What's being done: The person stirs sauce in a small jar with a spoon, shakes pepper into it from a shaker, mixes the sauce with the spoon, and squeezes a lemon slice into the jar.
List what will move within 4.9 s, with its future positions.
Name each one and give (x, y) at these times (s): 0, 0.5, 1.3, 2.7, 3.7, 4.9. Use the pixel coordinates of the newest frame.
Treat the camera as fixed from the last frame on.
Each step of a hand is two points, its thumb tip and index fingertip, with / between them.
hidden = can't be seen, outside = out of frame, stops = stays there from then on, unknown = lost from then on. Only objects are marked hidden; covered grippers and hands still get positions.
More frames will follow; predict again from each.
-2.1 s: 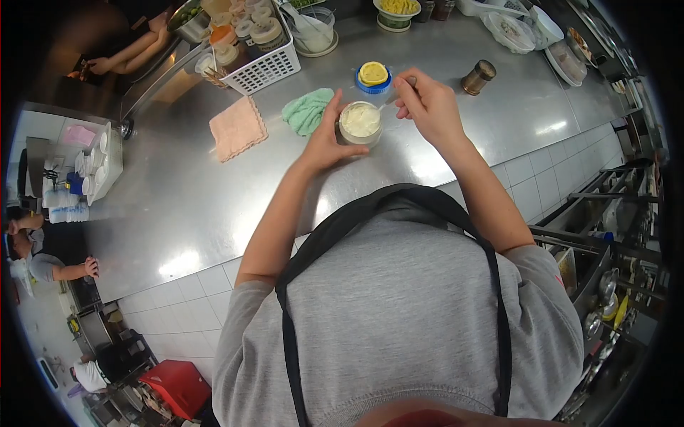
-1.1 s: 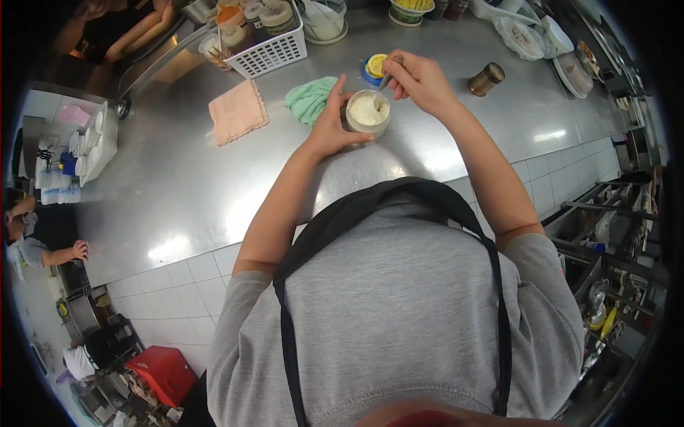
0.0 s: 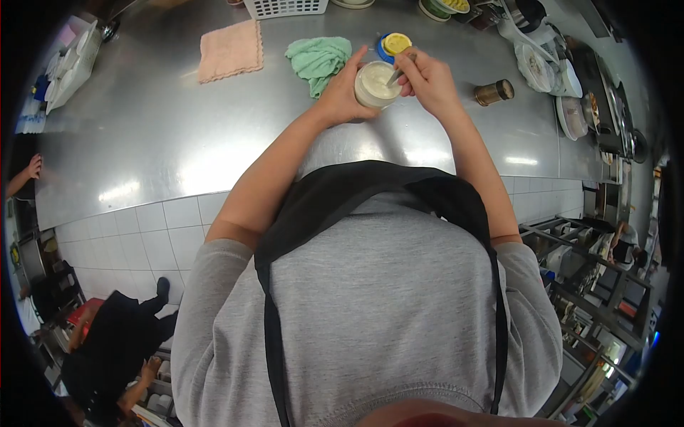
metal spoon: (394, 78) (409, 63) (397, 71) (392, 79) (396, 76) (416, 74)
left hand: (378, 115)/(362, 47) (376, 113)/(363, 48) (375, 112)/(364, 49) (376, 114)/(364, 49) (375, 113)/(365, 55) (380, 119)/(371, 65)
right hand: (402, 52)/(398, 61) (434, 42)/(424, 50) (405, 65)/(404, 62) (400, 65)/(396, 70) (413, 55)/(407, 63) (431, 57)/(424, 60)

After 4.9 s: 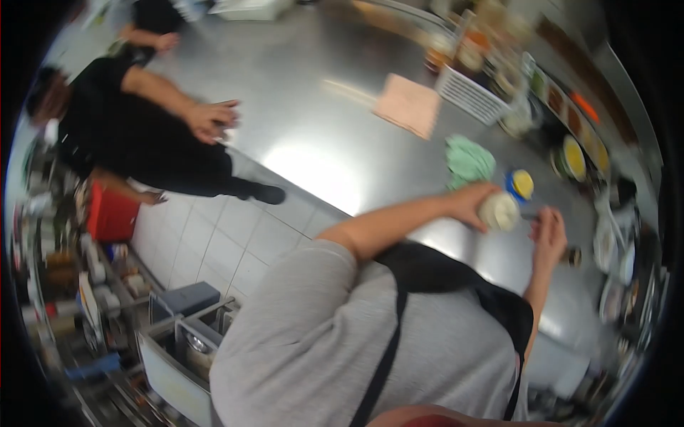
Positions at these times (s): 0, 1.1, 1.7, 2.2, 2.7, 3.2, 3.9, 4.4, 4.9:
metal spoon: (527, 217) (520, 211) (533, 212) (514, 211) (521, 207) (534, 206) (524, 212) (536, 216) (528, 212)
right hand: (543, 210)/(537, 209) (542, 205)/(532, 209) (554, 209)/(544, 210) (538, 203)/(529, 206) (541, 196)/(533, 201) (550, 193)/(541, 199) (541, 203)/(536, 209) (550, 215)/(547, 213) (546, 210)/(537, 211)

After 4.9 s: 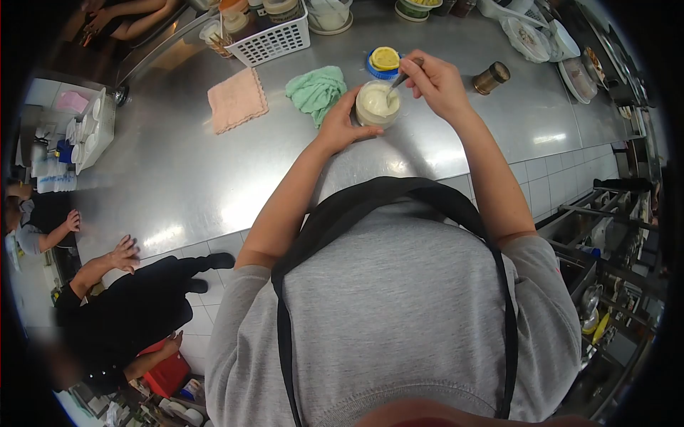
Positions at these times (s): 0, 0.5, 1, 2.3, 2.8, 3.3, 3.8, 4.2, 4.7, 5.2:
small jar of white sauce: (377, 105) (378, 104) (377, 106) (381, 92) stops
metal spoon: (399, 80) (398, 93) (403, 62) stops
brown pepper shaker: (491, 78) (491, 78) (491, 78) (418, 70) (402, 58) (391, 68) (403, 58) (406, 64) (467, 76) (473, 85)
left hand: (383, 134)/(367, 87) (383, 134)/(367, 88) (381, 134)/(364, 89) (386, 118)/(362, 80) stops
right hand: (403, 63)/(400, 72) (400, 68)/(400, 78) (481, 76)/(502, 70) (431, 76)/(415, 55) (411, 63)/(392, 52) (408, 62)/(388, 49) (408, 67)/(389, 57) (416, 72)/(395, 56) (451, 77)/(470, 66) (455, 77)/(477, 69)

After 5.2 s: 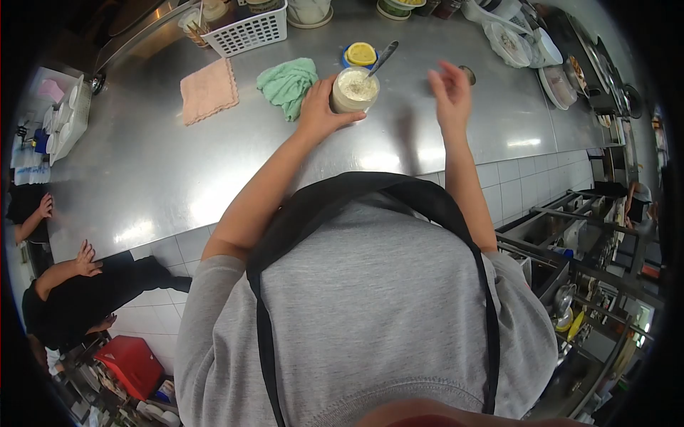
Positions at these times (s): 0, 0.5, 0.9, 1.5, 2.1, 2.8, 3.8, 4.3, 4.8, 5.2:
metal spoon: (381, 61) (375, 70) (366, 87) (364, 90) (372, 89) (372, 89) (366, 90) (363, 84) (370, 86) (379, 77)
right hand: (431, 74)/(454, 68) (377, 63)/(373, 60) (368, 80)/(367, 81) (364, 83)/(363, 86) (370, 77)/(370, 85) (372, 70)/(371, 80) (365, 78)/(368, 82) (361, 76)/(364, 81) (365, 78)/(366, 83) (382, 71)/(378, 73)

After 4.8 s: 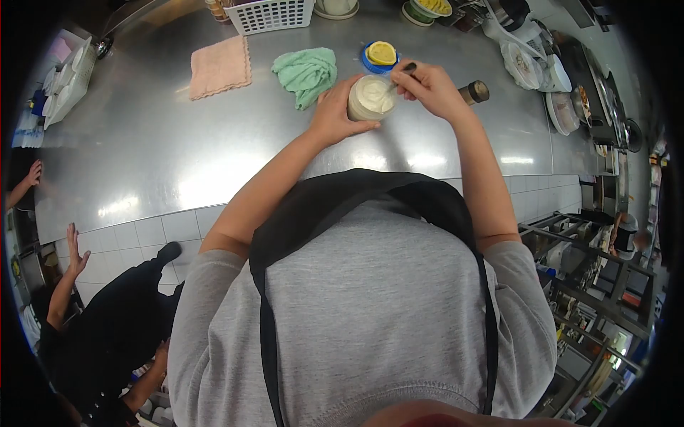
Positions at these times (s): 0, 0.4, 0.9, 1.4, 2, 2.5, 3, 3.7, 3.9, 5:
small jar of white sauce: (371, 98) (370, 98) (371, 99) (370, 100) (371, 100) (370, 99) (371, 100) (347, 100) (344, 100) (351, 104)
metal spoon: (392, 86) (406, 80) (389, 88) (392, 98) (395, 79) (406, 80) (401, 80) (378, 88) (379, 88) (385, 87)
left hand: (376, 128)/(363, 77) (375, 127)/(361, 77) (376, 128)/(363, 78) (375, 129)/(362, 78) (376, 129)/(364, 79) (375, 127)/(363, 79) (375, 129)/(364, 79) (361, 125)/(339, 80) (359, 123)/(336, 79) (361, 129)/(343, 85)
right hand: (389, 78)/(388, 83) (412, 74)/(406, 76) (393, 86)/(390, 86) (395, 91)/(392, 92) (401, 74)/(400, 73) (409, 69)/(408, 72) (407, 71)/(402, 76) (380, 78)/(377, 83) (370, 75)/(371, 75) (387, 76)/(387, 76)

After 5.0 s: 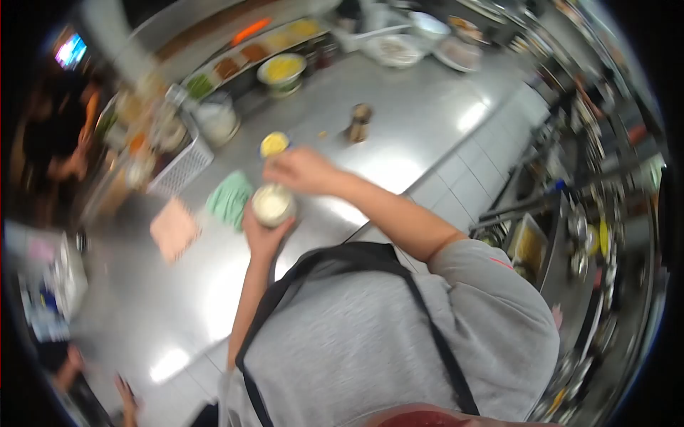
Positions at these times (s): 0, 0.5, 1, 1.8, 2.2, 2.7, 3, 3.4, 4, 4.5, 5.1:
metal spoon: (274, 187) (277, 193) (271, 195) (274, 188) (274, 186) (272, 181) (273, 191) (275, 203) (272, 202) (271, 202) (272, 183)
right hand: (268, 179)/(271, 176) (273, 185)/(277, 185) (264, 187)/(270, 188) (268, 175)/(273, 181) (267, 177)/(273, 181) (264, 170)/(271, 175) (265, 199)/(270, 194) (270, 197)/(273, 195) (270, 191)/(271, 188) (269, 196)/(269, 196) (267, 166)/(272, 176)

